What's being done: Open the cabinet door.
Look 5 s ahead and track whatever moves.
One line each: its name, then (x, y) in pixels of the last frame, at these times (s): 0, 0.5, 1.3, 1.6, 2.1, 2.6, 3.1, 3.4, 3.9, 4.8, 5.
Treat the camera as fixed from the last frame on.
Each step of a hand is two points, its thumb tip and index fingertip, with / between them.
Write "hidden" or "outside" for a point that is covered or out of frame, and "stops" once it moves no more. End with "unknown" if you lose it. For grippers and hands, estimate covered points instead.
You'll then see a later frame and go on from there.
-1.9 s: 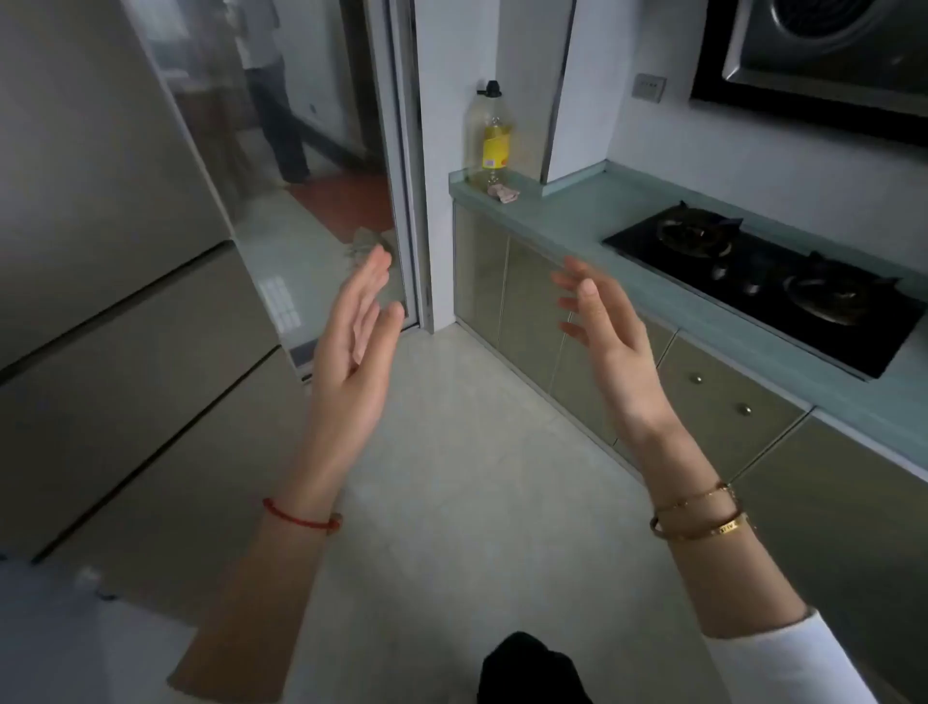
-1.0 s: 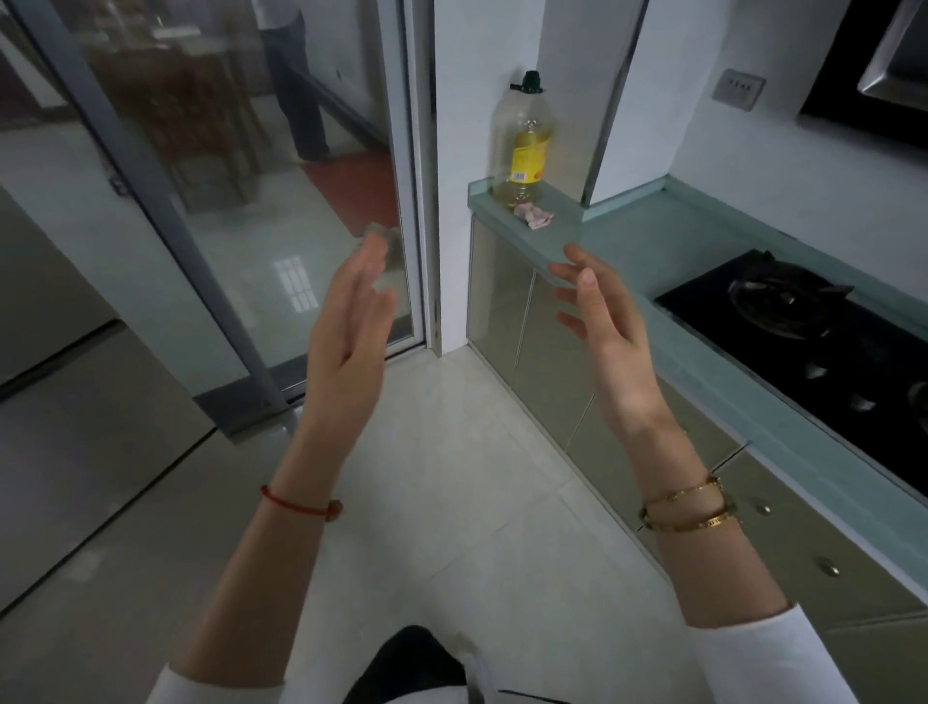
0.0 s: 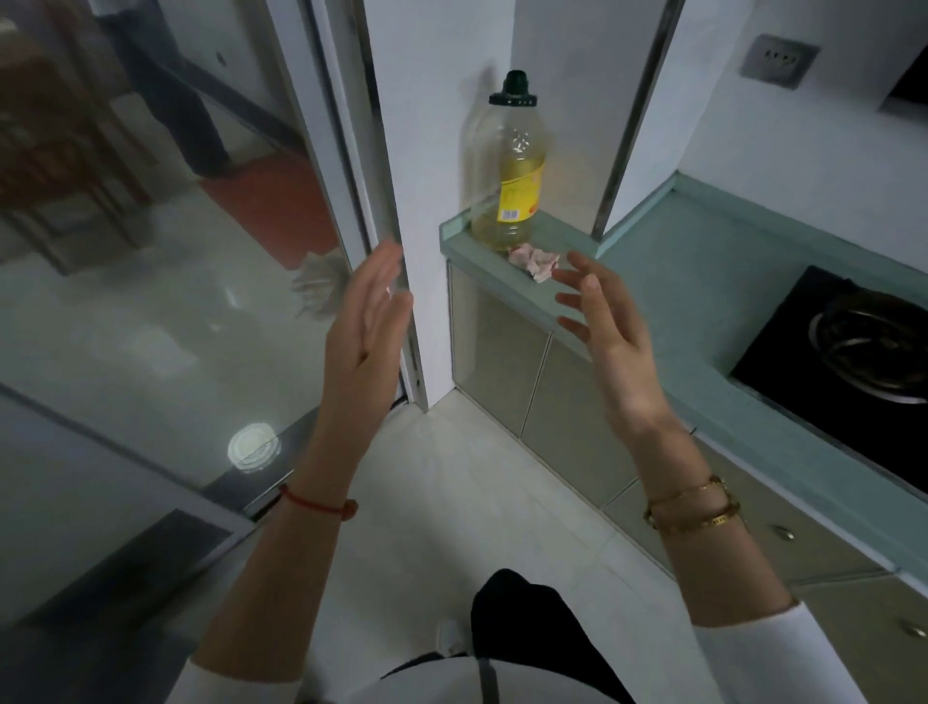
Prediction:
olive cabinet door (left-hinged): (496, 356) (496, 356) (496, 356) (496, 356) (496, 356) (492, 352) (479, 372) (467, 379) (427, 380) (398, 351) (397, 353)
left hand: (406, 296)/(394, 248) (467, 209)/(462, 181) (494, 247)/(501, 238) (509, 281)/(510, 278) (527, 322)/(528, 318) (530, 327)/(539, 316) (500, 342)/(507, 327) (474, 352)/(481, 337) (423, 373)/(413, 348) (356, 340)/(347, 330) (356, 340)/(347, 330)
right hand: (587, 280)/(565, 256) (589, 199)/(579, 190) (568, 219)/(571, 217) (566, 250)/(570, 247) (559, 335)/(564, 323) (546, 350)/(555, 334) (524, 346)/(519, 334) (490, 355)/(486, 350) (415, 359)/(413, 350) (348, 326)/(341, 312) (348, 326)/(341, 312)

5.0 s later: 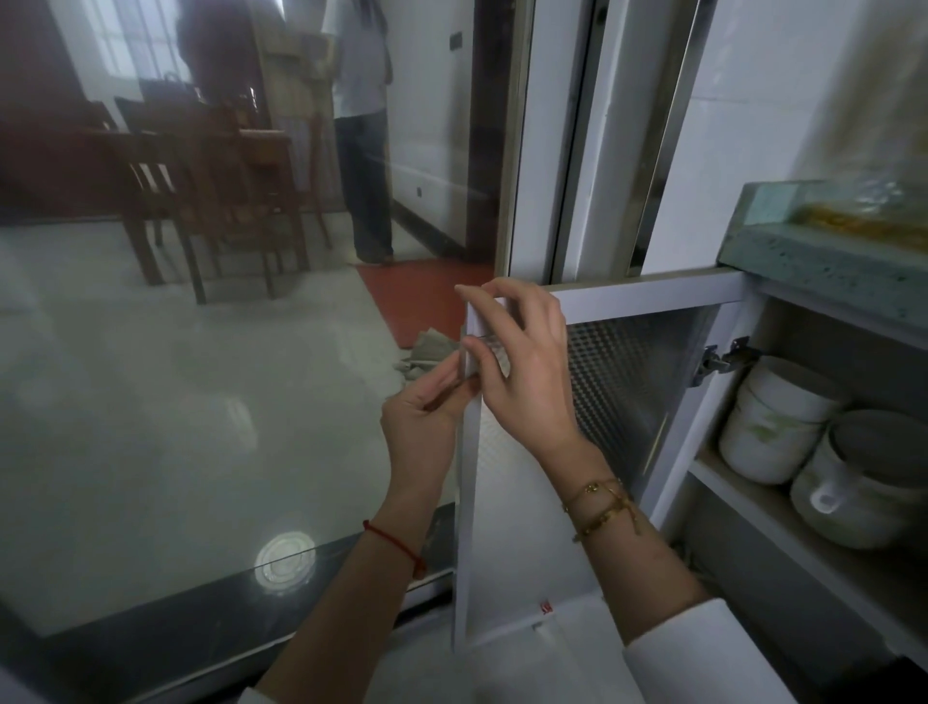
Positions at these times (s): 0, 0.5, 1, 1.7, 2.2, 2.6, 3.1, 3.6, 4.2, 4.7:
olive cabinet door (left-hinged): (566, 453) (569, 473) (437, 500) stops
left hand: (477, 382)/(466, 345) (470, 388)/(444, 355) outside outside outside unknown
right hand: (474, 332)/(470, 290) (571, 344)/(577, 291) outside outside unknown

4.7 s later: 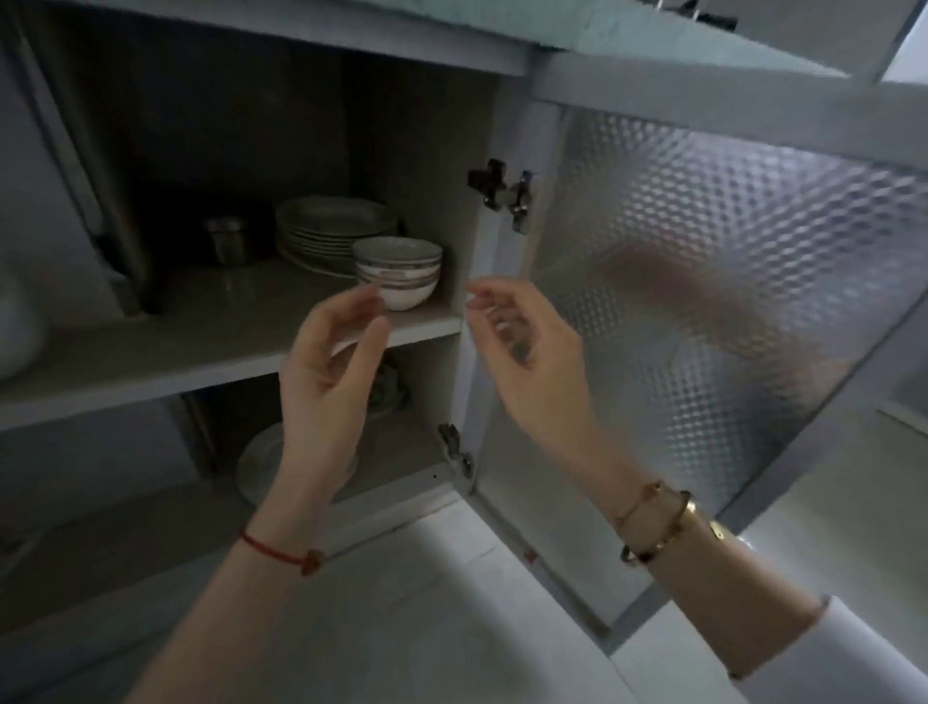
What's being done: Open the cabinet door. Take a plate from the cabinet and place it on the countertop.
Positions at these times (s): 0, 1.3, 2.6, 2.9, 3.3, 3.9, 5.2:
white plate with green flowers: (276, 464) (303, 464) (311, 494) (324, 477) (330, 185) hidden hidden
left hand: (381, 322)/(378, 290) (258, 474)/(246, 468) (241, 525)/(237, 491) (222, 507)/(210, 455) (99, 129)/(86, 69) unknown
right hand: (475, 312)/(472, 287) (348, 445)/(353, 443) (376, 465)/(375, 459) (412, 447)/(411, 431) (495, 179)/(491, 159) unknown

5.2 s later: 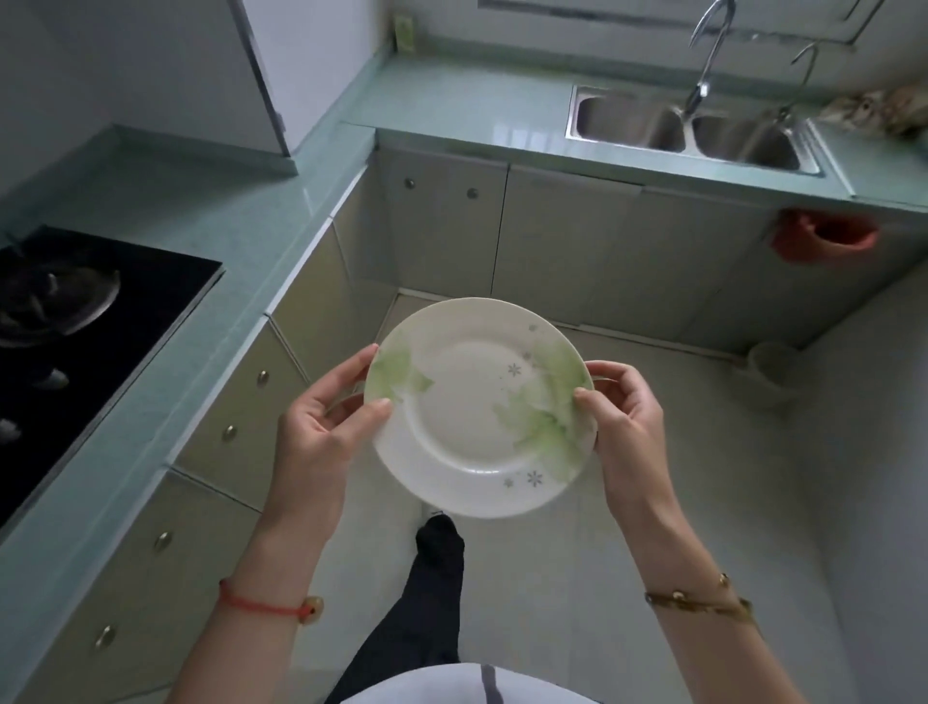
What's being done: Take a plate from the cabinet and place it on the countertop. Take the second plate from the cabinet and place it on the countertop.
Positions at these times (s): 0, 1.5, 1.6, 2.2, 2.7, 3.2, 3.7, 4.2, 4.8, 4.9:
white plate with green flowers: (480, 408) (459, 52) (455, 48) (432, 47) (427, 70) stops
left hand: (387, 404)/(378, 349) (428, 34)/(420, 18) (426, 31)/(419, 16) (410, 39)/(403, 28) (409, 67)/(404, 54) (407, 68)/(404, 55) (407, 31)/(401, 23) outside (405, 44)/(383, 30) (418, 65)/(395, 53)
right hand: (579, 393)/(577, 373) (496, 41)/(497, 35) (491, 38)/(491, 33) (460, 40)/(462, 36) (451, 65)/(455, 61) (449, 69)/(454, 65) (451, 30)/(455, 33) outside/(442, 0) (414, 37)/(401, 36) (414, 54)/(400, 54)

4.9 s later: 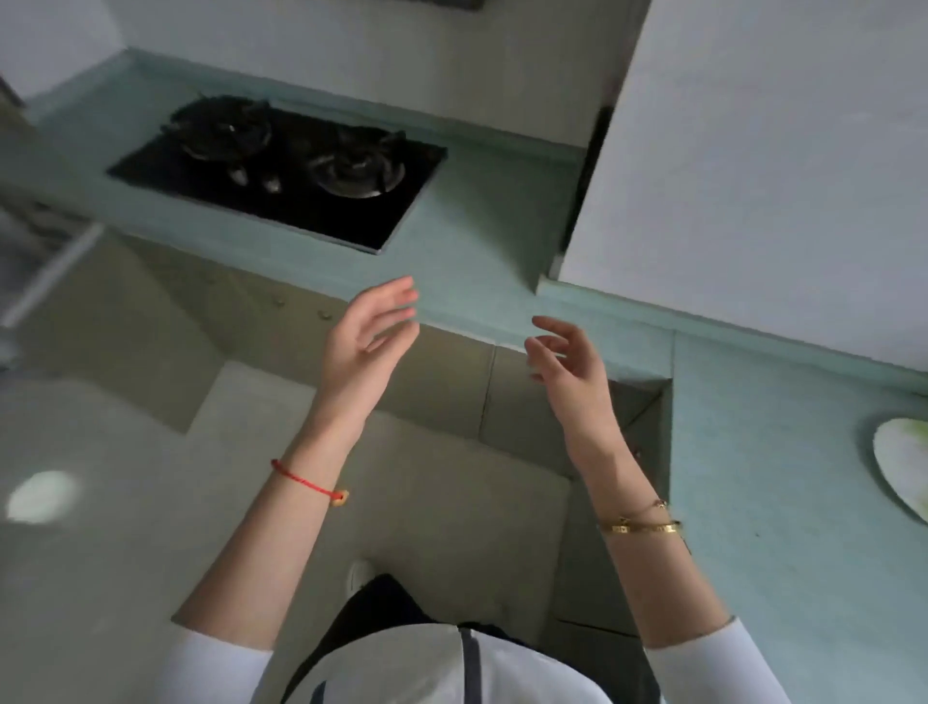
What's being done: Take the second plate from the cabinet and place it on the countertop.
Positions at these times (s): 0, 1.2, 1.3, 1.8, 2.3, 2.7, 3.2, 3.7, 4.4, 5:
left hand: (415, 327)/(412, 284) outside outside outside outside outside outside (119, 286)/(125, 279) (165, 299)/(178, 298) (172, 306)/(177, 299)
right hand: (531, 341)/(532, 320) outside outside outside outside outside outside (153, 301)/(160, 301) (215, 313)/(222, 310) (206, 311)/(220, 308)

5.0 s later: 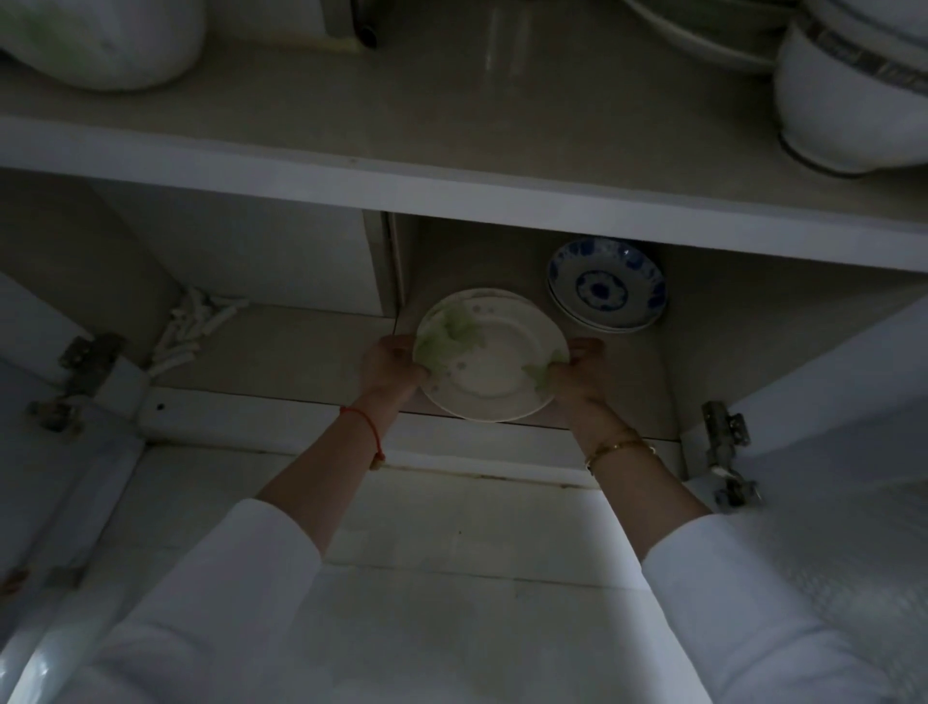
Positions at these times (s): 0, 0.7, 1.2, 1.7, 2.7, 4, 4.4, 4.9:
white plate with green flowers: (490, 356) (468, 417) hidden hidden hidden hidden hidden hidden
left hand: (427, 375)/(418, 348) (380, 446)/(381, 379) unknown
right hand: (528, 369)/(562, 351) (535, 440)/(555, 393) unknown

